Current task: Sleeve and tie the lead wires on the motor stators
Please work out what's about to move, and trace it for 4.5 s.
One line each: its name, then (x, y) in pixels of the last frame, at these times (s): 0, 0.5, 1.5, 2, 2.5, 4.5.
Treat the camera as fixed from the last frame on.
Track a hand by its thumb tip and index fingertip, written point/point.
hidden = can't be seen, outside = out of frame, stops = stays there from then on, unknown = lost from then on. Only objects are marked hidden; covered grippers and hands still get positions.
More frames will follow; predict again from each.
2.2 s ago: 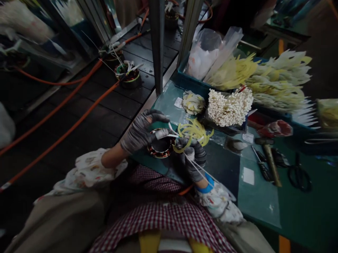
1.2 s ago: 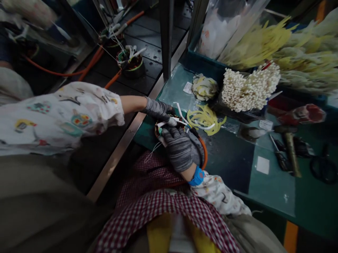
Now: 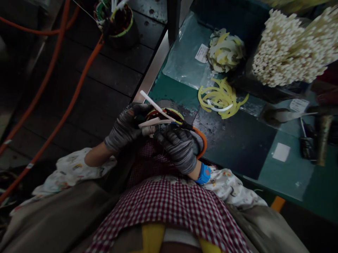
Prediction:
motor stator with orange cable: (165, 123) (165, 122) (168, 121) (171, 123) (176, 122) (172, 106)
left hand: (155, 129)/(150, 109) (156, 130)/(151, 108) (164, 139)/(152, 111) (169, 140)/(162, 114) (177, 138)/(167, 112) (152, 116)/(171, 120)
right hand: (163, 138)/(152, 135) (162, 139)/(153, 135) (177, 131)/(175, 120) (175, 133)/(185, 106) (180, 132)/(189, 109) (204, 114)/(199, 108)

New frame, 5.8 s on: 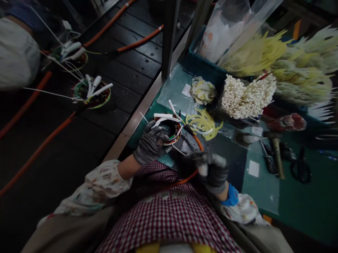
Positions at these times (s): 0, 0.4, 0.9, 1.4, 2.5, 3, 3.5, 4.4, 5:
left hand: (170, 143)/(168, 139) (170, 143)/(170, 138) (171, 143)/(170, 139) (169, 143)/(172, 138) (149, 135)/(158, 139) (159, 138)/(159, 138) (162, 136)/(161, 134) (164, 136)/(164, 133) (167, 139)/(166, 134)
right hand: (195, 156)/(193, 162) (169, 135)/(169, 134) (174, 135)/(171, 134) unknown

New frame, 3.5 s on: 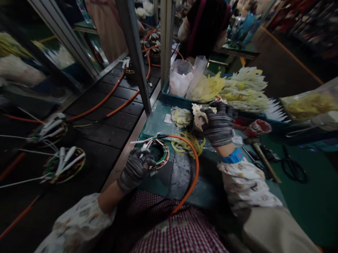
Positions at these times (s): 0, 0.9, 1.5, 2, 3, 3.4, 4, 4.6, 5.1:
left hand: (153, 165)/(153, 163) (156, 164)/(156, 161) (158, 167)/(157, 162) (156, 165)/(157, 161) (157, 165)/(156, 162) (158, 167)/(157, 162) (158, 166)/(156, 160) (159, 166)/(158, 161) (157, 181)/(157, 172)
right hand: (202, 118)/(202, 114) (186, 155)/(183, 150) (178, 179)/(180, 183) (158, 172)/(159, 171) (156, 157)/(158, 155) (157, 158)/(155, 157) (158, 160)/(157, 159) (154, 167)/(154, 170) (203, 157)/(203, 156)

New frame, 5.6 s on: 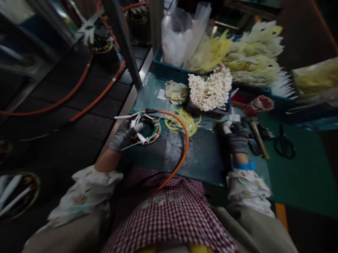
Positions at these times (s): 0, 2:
motor stator with orange cable: (147, 129) (169, 135)
left hand: (141, 125)/(142, 119) (174, 120)/(170, 116)

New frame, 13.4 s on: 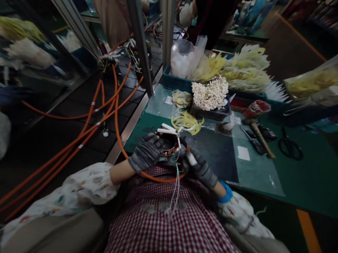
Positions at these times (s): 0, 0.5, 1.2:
left hand: (165, 152)/(165, 147) (160, 146)/(160, 146) (182, 144)/(187, 141)
right hand: (186, 151)/(179, 152) (185, 141)/(182, 133) (187, 154)/(192, 139)

